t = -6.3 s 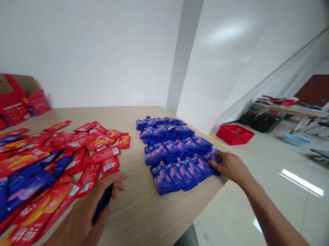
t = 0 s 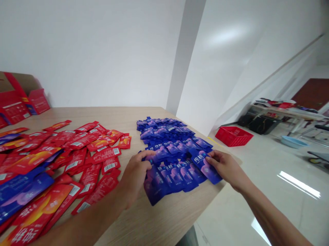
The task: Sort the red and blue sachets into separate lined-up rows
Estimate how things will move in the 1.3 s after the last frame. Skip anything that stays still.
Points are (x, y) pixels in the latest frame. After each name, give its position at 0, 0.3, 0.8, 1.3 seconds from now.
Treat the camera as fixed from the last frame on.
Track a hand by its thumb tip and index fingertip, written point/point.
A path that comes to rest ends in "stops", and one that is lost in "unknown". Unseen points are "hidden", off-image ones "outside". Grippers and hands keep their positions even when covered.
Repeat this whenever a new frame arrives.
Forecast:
blue sachet: (207, 167) (206, 171) (201, 174) (202, 168)
blue sachet: (153, 184) (172, 182) (177, 184) (184, 185)
left hand: (151, 165)/(157, 154) (169, 166)/(173, 154) (173, 168)/(175, 156) (180, 169)/(178, 157)
right hand: (204, 157)/(207, 161) (204, 161)/(204, 160) (200, 164)/(196, 166) (190, 200)/(183, 180)

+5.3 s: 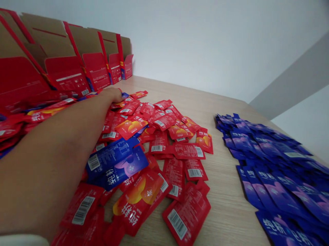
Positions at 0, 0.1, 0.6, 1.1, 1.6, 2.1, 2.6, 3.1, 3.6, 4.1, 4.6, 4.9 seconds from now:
blue sachet: (124, 96) (125, 94) (128, 84) (256, 146) hidden hidden outside hidden hidden hidden hidden hidden
blue sachet: hidden hidden hidden (170, 184) hidden outside outside hidden hidden outside hidden hidden
left hand: (127, 98)/(122, 97) (128, 101)/(121, 99) (127, 93)/(126, 88) (209, 155)/(208, 153) unknown

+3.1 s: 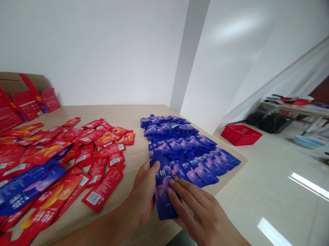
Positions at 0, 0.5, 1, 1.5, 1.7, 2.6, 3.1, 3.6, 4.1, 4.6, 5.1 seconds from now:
blue sachet: (164, 191) (221, 162) (214, 164) hidden hidden hidden hidden hidden hidden hidden hidden
blue sachet: hidden (169, 174) (173, 168) (178, 164) (189, 159) (174, 173) (170, 173) hidden hidden hidden hidden
small stack of blue sachets: (30, 186) (30, 186) (30, 186) (30, 186) (30, 186) (30, 186) (30, 186) (44, 177) (23, 175) (74, 185) (79, 187)
left hand: (163, 160)/(165, 162) (169, 154)/(170, 153) (167, 153)/(165, 151) (167, 152)/(164, 150) (175, 146)/(169, 147) (87, 157)/(74, 145) outside (41, 198)/(39, 178) (34, 161)/(45, 163) (13, 190)/(20, 156) outside
right hand: (175, 214)/(166, 193) (224, 171)/(220, 164) (224, 170)/(214, 163) (205, 181)/(209, 160) (193, 168)/(193, 158) (187, 186)/(174, 175) (172, 187)/(168, 174) (107, 218)/(103, 194) (55, 179)/(74, 162) (58, 184)/(74, 178) (67, 185)/(77, 181)

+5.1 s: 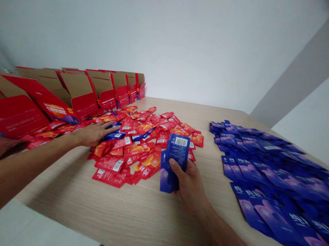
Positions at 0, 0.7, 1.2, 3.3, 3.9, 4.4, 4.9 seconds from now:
small stack of blue sachets: (174, 163) (173, 162) (178, 181) hidden hidden hidden hidden
bunch of blue sachets: (113, 131) (113, 129) (135, 136) hidden hidden outside outside
left hand: (105, 141)/(119, 128) (105, 126)/(113, 120) (132, 133)/(138, 125) unknown
right hand: (169, 157)/(168, 156) (169, 156)/(167, 156) (185, 171)/(182, 168) outside outside outside/(273, 233) outside

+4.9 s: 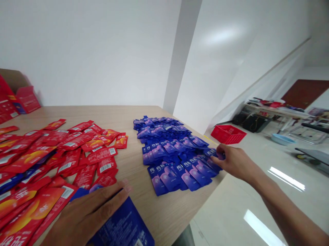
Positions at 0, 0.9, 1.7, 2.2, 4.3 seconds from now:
bunch of blue sachets: (135, 227) (151, 204) (136, 187) (136, 188) hidden
right hand: (212, 156)/(217, 156) (151, 231)/(151, 202) (208, 149)/(207, 155) unknown

